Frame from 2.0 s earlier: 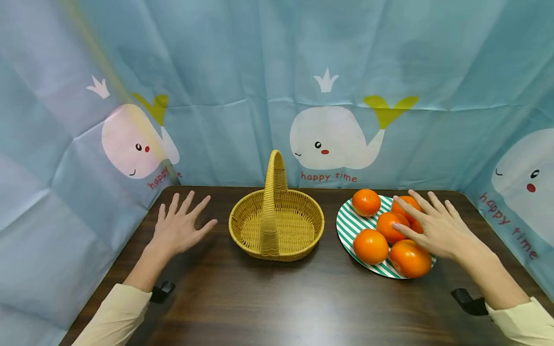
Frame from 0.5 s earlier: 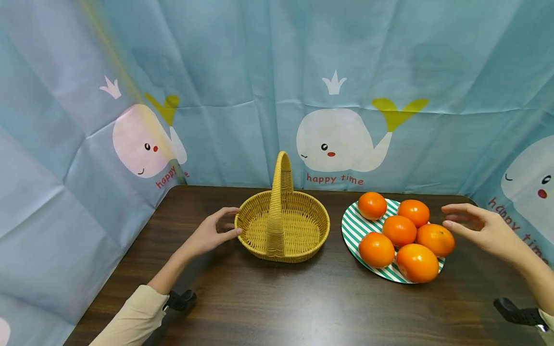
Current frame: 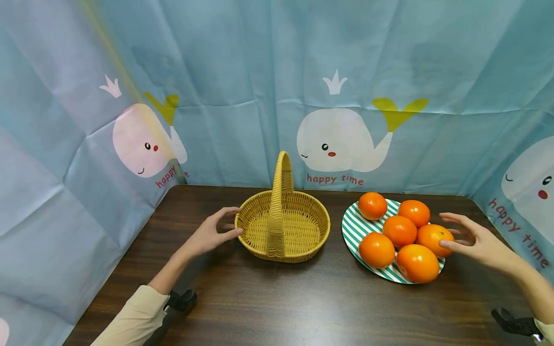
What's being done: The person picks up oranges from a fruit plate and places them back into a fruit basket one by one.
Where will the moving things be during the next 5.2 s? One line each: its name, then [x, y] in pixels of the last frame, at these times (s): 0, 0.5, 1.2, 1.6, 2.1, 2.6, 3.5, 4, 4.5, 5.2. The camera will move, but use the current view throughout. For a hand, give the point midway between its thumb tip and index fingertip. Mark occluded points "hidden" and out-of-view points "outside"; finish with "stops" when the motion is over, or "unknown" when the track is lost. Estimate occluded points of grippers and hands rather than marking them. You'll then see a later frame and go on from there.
orange: [435, 240] [436, 240] [453, 230] [444, 224] [419, 215] [389, 209] [350, 208] [329, 211] [317, 217] [295, 239]
right hand: [439, 230] [436, 238] [454, 227] [446, 221] [423, 213] [392, 206] [350, 206] [328, 210] [314, 215] [318, 215]

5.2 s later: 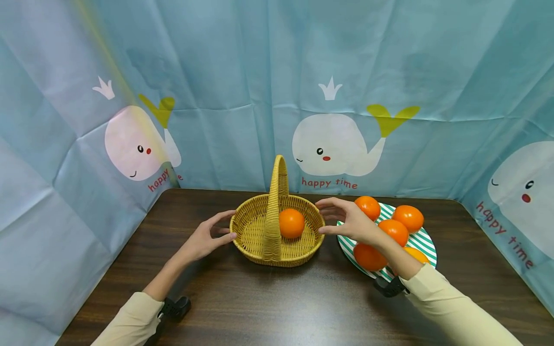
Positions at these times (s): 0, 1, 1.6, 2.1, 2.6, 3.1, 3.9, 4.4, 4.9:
orange: [408, 219] [408, 219] [408, 219] [408, 219] [408, 219] [408, 220] [414, 217] [415, 209] [407, 203]
right hand: [314, 219] [385, 207] [422, 211] [420, 213] [414, 209] [408, 213] [413, 212] [415, 205] [408, 199]

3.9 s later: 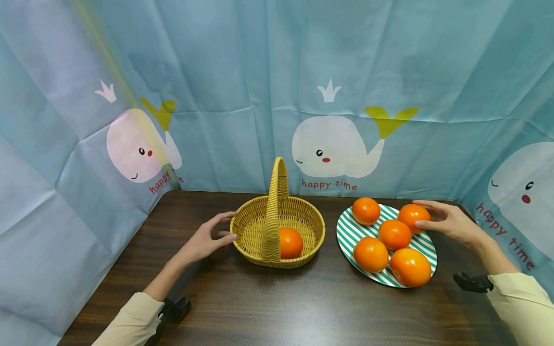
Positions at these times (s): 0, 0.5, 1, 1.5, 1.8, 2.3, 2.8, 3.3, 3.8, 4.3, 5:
orange: [414, 218] [415, 210] [406, 204] [387, 203] [379, 204] [362, 207] [341, 212] [327, 214] [317, 216] [309, 218] [290, 218]
right hand: [413, 213] [414, 206] [407, 200] [388, 200] [379, 200] [362, 203] [338, 209] [324, 212] [313, 214] [302, 217] [317, 208]

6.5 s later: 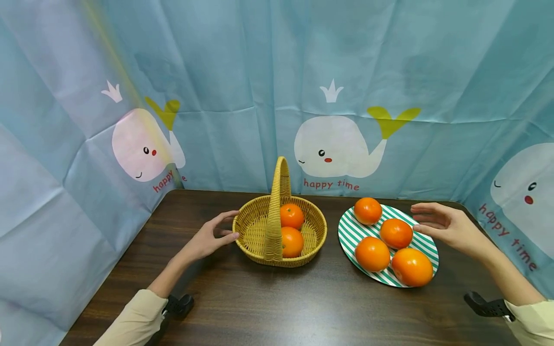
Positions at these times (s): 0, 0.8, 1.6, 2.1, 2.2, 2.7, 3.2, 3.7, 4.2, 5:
orange: [412, 267] [412, 267] [412, 266] [424, 249] [424, 246] [414, 231] [393, 222] [369, 216] [347, 212] [319, 218]
right hand: [414, 220] [421, 253] [414, 264] [427, 248] [426, 245] [417, 230] [395, 220] [370, 215] [345, 209] [315, 216]

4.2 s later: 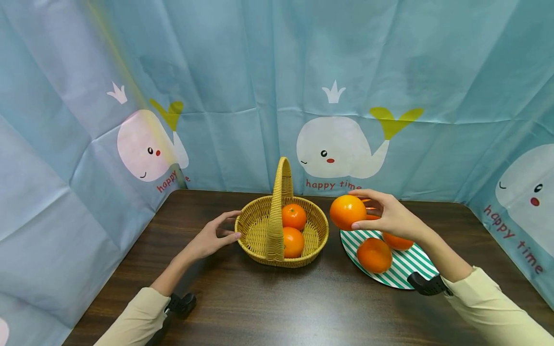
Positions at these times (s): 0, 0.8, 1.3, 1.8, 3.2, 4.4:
orange: [348, 212] [321, 219] [316, 220] [297, 241] stops
right hand: [347, 210] [317, 217] [313, 217] [329, 217] [406, 217] [399, 233]

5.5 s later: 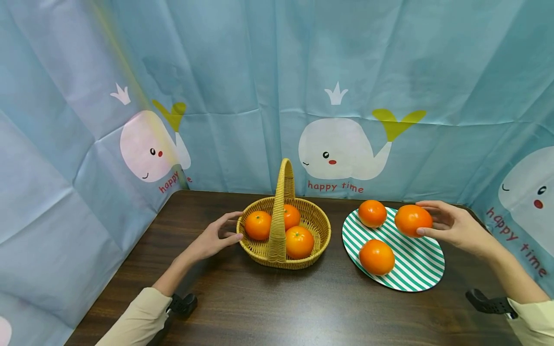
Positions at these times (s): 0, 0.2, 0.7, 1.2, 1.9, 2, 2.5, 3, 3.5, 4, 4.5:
orange: [414, 221] [412, 218] [404, 213] [395, 210] [377, 207] [373, 207] [355, 208] [336, 209] [319, 212] [315, 215] [310, 233]
right hand: [417, 220] [415, 217] [408, 211] [398, 208] [379, 205] [376, 205] [356, 205] [334, 206] [317, 209] [312, 213] [325, 210]

